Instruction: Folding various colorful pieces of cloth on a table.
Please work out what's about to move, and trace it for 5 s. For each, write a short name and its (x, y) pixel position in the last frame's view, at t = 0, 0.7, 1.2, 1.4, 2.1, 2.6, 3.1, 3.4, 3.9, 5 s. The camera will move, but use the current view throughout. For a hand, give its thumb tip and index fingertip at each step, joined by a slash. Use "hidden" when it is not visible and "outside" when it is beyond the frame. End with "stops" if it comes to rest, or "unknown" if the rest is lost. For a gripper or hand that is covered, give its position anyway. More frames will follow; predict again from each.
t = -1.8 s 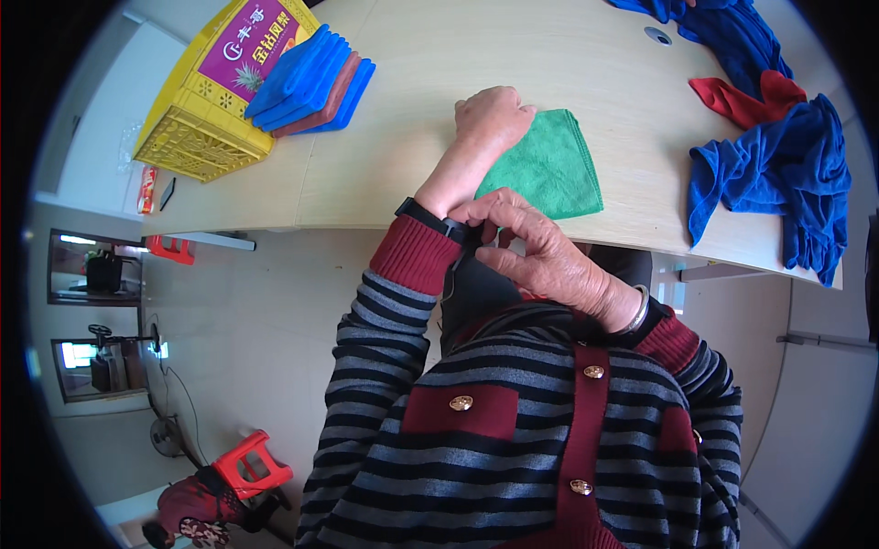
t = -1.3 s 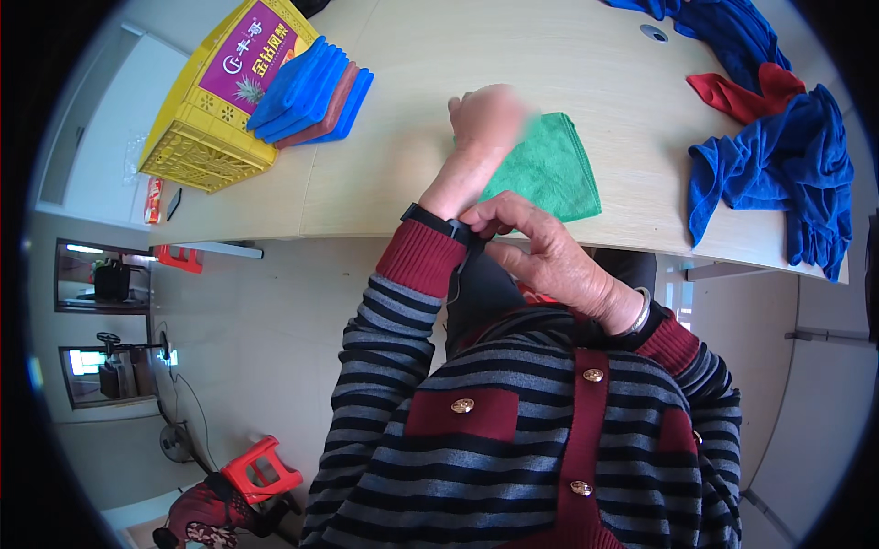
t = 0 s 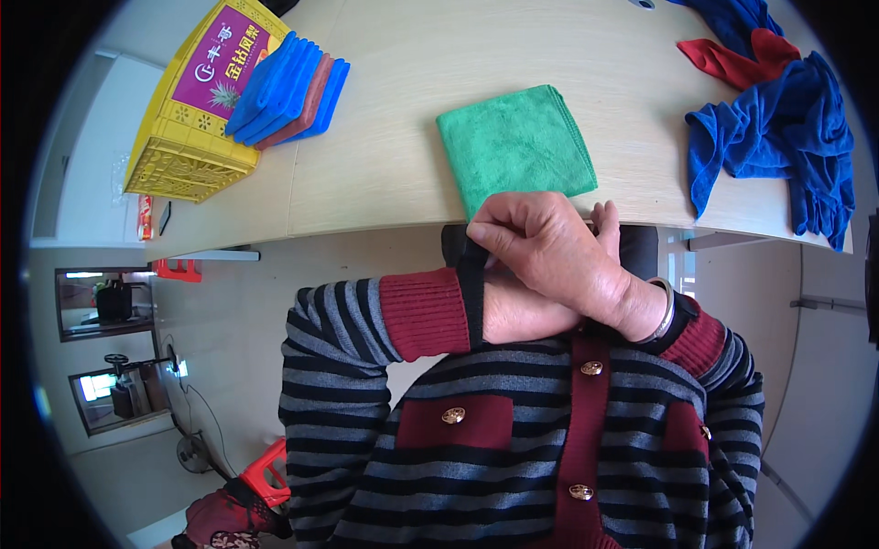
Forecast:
left hand: (557, 229)/(584, 214) (549, 243)/(576, 226) (549, 249)/(581, 237) (551, 239)/(580, 235) (565, 247)/(583, 228) (559, 201)/(567, 187) (573, 89)/(575, 81) (569, 58)/(569, 57) (595, 90)/(592, 91) (439, 158)/(437, 153)
right hand: (472, 236)/(477, 235) (480, 216)/(485, 233) (477, 220)/(482, 236) (479, 229)/(482, 241) (475, 291)/(477, 273) (486, 256)/(475, 217) (425, 250)/(387, 213) (377, 355)/(345, 352) (539, 110)/(510, 68) (609, 156)/(600, 146)

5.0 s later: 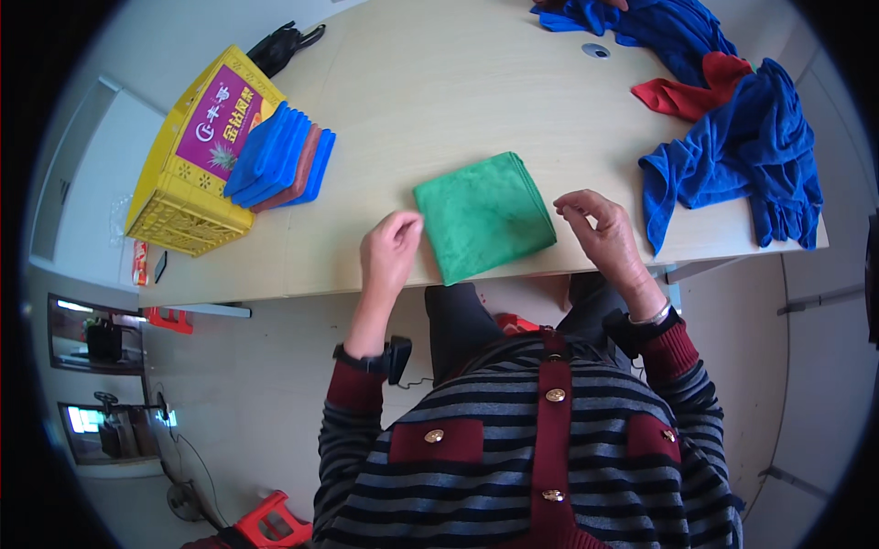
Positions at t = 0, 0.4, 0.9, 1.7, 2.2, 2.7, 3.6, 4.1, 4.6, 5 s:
green folded cloth: (485, 215) (485, 215) (476, 210) (469, 227) (423, 298) (238, 147) (216, 163) (252, 140) stops
red cloth: (694, 92) (694, 92) (694, 92) (694, 92) (694, 92) (694, 92) (694, 92) (694, 92) (687, 94) (660, 70)
left hand: (418, 225)/(416, 221) (471, 268)/(460, 229) (464, 227)/(450, 191) (420, 268)/(411, 252) (397, 301)/(409, 290) (208, 143)/(214, 134) (202, 210)/(211, 209) (472, 243)/(470, 245) (483, 247)/(485, 247) (483, 249)/(483, 248)
right hand: (565, 212)/(557, 204) (516, 248)/(508, 206) (471, 219)/(475, 177) (456, 234)/(457, 192) (439, 292)/(421, 252) (525, 253)/(517, 225) (501, 258)/(499, 240) (673, 157)/(674, 148) (677, 109)/(678, 105) (574, 96)/(566, 88)

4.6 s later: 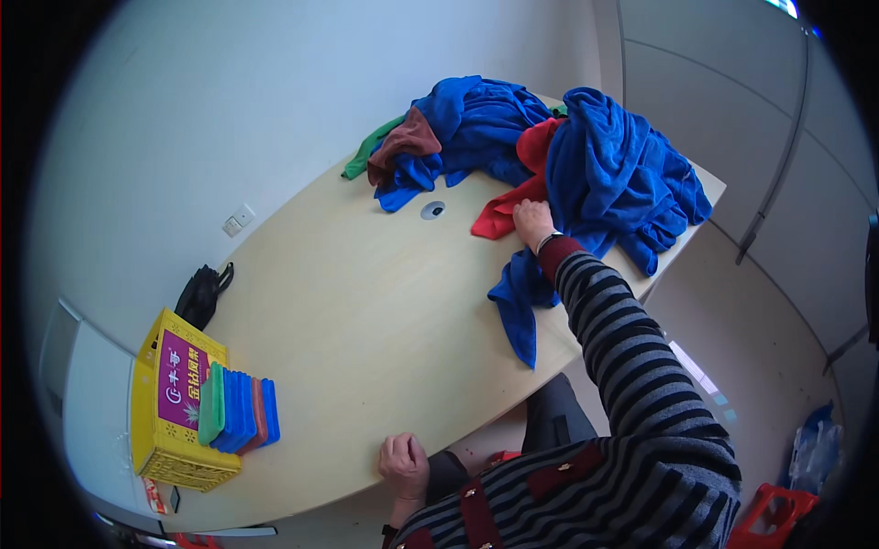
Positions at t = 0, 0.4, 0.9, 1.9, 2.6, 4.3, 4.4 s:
red cloth: (519, 192) (471, 208) (400, 360) (380, 390) (400, 380) (315, 309) (318, 319)
left hand: (411, 435)/(411, 435) (411, 436)/(410, 436) (356, 463)/(343, 447) (339, 445)/(321, 438) (354, 462)/(355, 451) (167, 393)/(168, 381) (181, 407)/(181, 394)
right hand: (518, 212)/(518, 206) (418, 279)/(411, 276) (382, 477)/(377, 471) (429, 455)/(413, 445) (367, 435)/(351, 429) (500, 198)/(496, 191) (509, 218)/(504, 212)

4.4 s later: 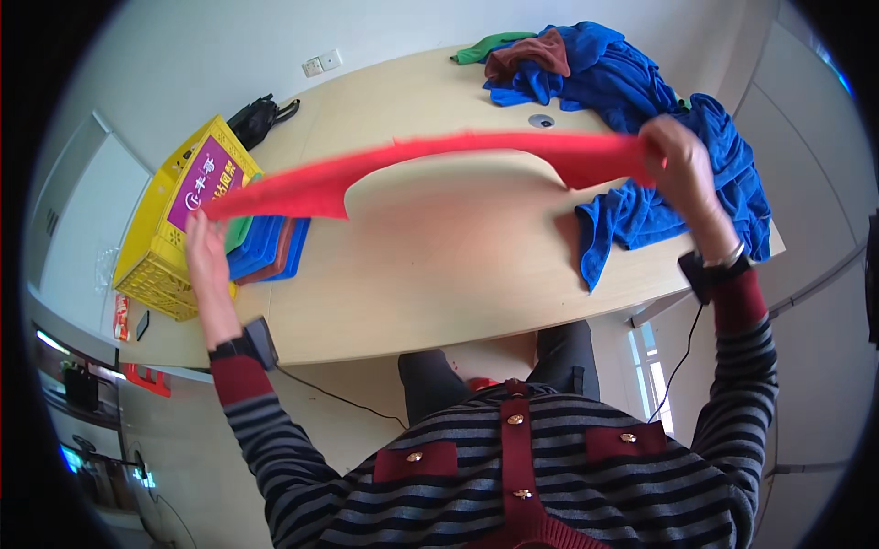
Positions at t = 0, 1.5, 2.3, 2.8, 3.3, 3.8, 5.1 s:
red cloth: (433, 145) (412, 265) (423, 305) (427, 295) (421, 294) (435, 283) (442, 240)
left hand: (197, 212)/(202, 200) (212, 236)/(216, 231) (413, 263)/(404, 264) (433, 280)/(427, 273) (382, 196)/(379, 197) (382, 189)/(374, 188) (324, 248)/(326, 245)
right hand: (643, 148)/(644, 141) (587, 117)/(581, 120) (421, 261)/(423, 263) (436, 271)/(435, 270) (463, 291)/(459, 287) (513, 262)/(507, 256) (447, 339)/(451, 335)

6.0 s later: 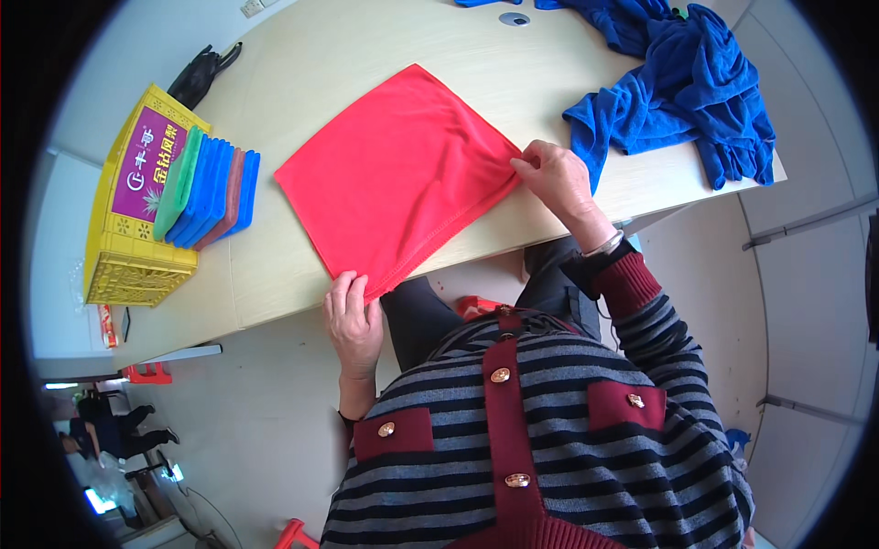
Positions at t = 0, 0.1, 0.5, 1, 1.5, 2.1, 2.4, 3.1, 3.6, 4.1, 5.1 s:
red cloth: (398, 176) (398, 174) (402, 175) (405, 178) (400, 177) (352, 134) (401, 141) (430, 156) (430, 190) stops
left hand: (372, 298)/(363, 280) (368, 298)/(360, 279) (361, 300)/(359, 281) (356, 302)/(356, 289) (345, 294)/(341, 286) (171, 199)/(160, 202) (205, 98)/(196, 98) (327, 248)/(325, 241) (334, 239)/(331, 229) unknown
right hand: (518, 162)/(529, 160) (516, 160)/(527, 159) (528, 147)/(533, 148) (539, 170)/(542, 167) (524, 189)/(516, 177) (544, 16)/(535, 12) outside (551, 202)/(548, 199) (525, 181)/(518, 167) (449, 130)/(460, 95) unknown

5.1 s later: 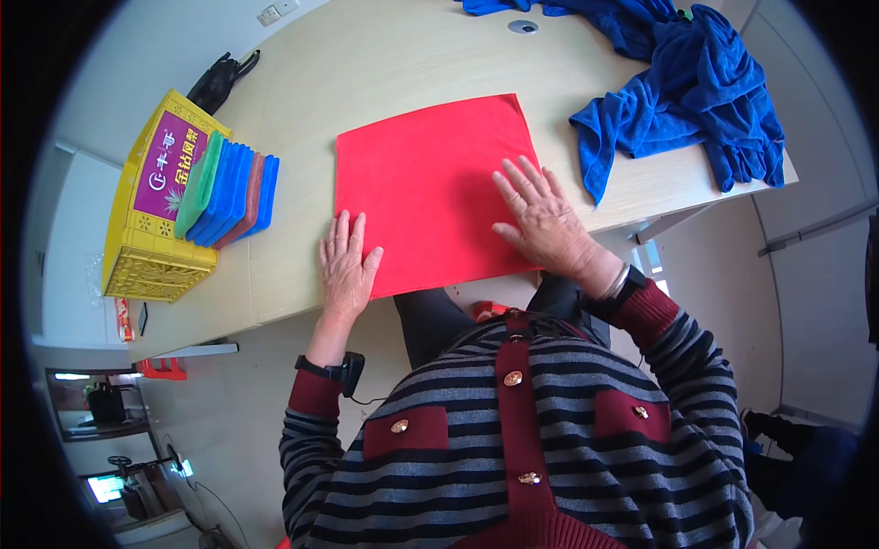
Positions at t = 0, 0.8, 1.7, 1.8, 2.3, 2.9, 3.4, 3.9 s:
red cloth: (437, 196) (437, 196) (434, 175) (435, 176) (433, 184) (430, 195) stops
left hand: (381, 249)/(360, 215) (351, 297)/(355, 274) (343, 160)/(340, 156) (347, 165)/(342, 157) (346, 214)/(325, 197) (344, 238)/(322, 219) (382, 210)/(367, 180) (413, 215)/(394, 183)

